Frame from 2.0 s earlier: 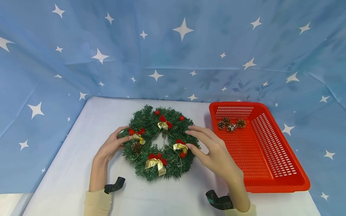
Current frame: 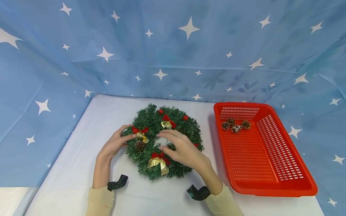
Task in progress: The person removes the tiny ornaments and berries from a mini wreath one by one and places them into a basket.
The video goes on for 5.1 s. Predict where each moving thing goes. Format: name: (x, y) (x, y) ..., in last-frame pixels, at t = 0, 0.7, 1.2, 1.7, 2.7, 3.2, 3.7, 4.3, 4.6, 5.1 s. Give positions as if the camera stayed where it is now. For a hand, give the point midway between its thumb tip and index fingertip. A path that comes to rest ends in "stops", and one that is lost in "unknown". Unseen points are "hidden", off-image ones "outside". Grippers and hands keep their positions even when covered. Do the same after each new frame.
brown pine cone: (140, 146) (140, 146) (140, 146) (140, 146) (140, 147) (143, 144) (149, 136) (164, 127) (169, 125) (177, 122)
right hand: (161, 143) (147, 144) (141, 145) (138, 148) (138, 147) (140, 143) (147, 137) (163, 126) (168, 124) (176, 120)

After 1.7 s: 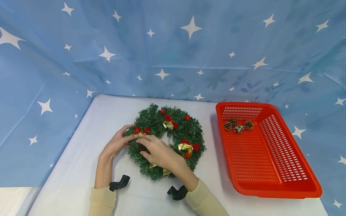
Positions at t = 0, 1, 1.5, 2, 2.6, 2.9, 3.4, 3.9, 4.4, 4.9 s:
brown pine cone: (142, 147) (142, 147) (144, 145) (151, 137) (166, 128) (171, 126) (178, 122) (185, 123) (195, 124) (204, 125)
right hand: (140, 148) (139, 147) (141, 144) (149, 137) (165, 127) (170, 125) (178, 120) (184, 121) (193, 124) (204, 124)

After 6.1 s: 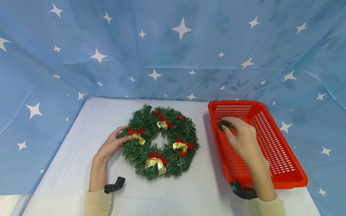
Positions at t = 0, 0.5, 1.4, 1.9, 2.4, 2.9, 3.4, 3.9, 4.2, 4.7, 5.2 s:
brown pine cone: (223, 125) (232, 125) (230, 125) (222, 125) (220, 125) (220, 125) stops
right hand: (226, 124) (233, 123) (230, 124) (225, 124) (220, 127) (220, 127) (221, 125) (219, 120) (219, 118) (213, 116) (206, 115)

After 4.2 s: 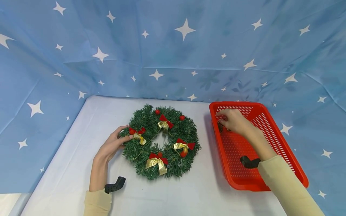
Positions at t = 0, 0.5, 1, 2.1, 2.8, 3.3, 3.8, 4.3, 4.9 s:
right hand: (220, 119) (214, 117) (208, 116) (194, 115) (187, 116) (185, 117) (184, 118) stops

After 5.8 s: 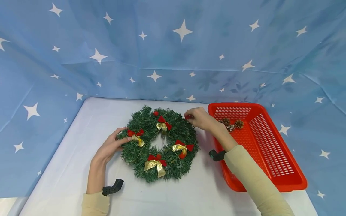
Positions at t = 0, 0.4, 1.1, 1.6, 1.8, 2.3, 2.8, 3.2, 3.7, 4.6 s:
small red ball ornament: (188, 117) (191, 117) (197, 116) (206, 114) (210, 114) (220, 116) (225, 123) (226, 130) (225, 133) (224, 134)
right hand: (188, 118) (192, 118) (198, 118) (207, 115) (212, 115) (223, 116) (228, 124) (228, 130) (226, 134) (226, 135)

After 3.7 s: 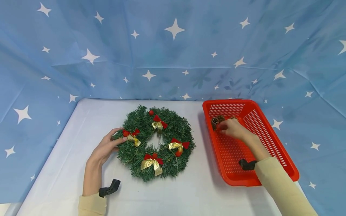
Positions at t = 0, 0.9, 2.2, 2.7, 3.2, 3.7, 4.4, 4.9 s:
right hand: (221, 130) (221, 132) (217, 120) (213, 118) (209, 116) (202, 114) (190, 113) (181, 113)

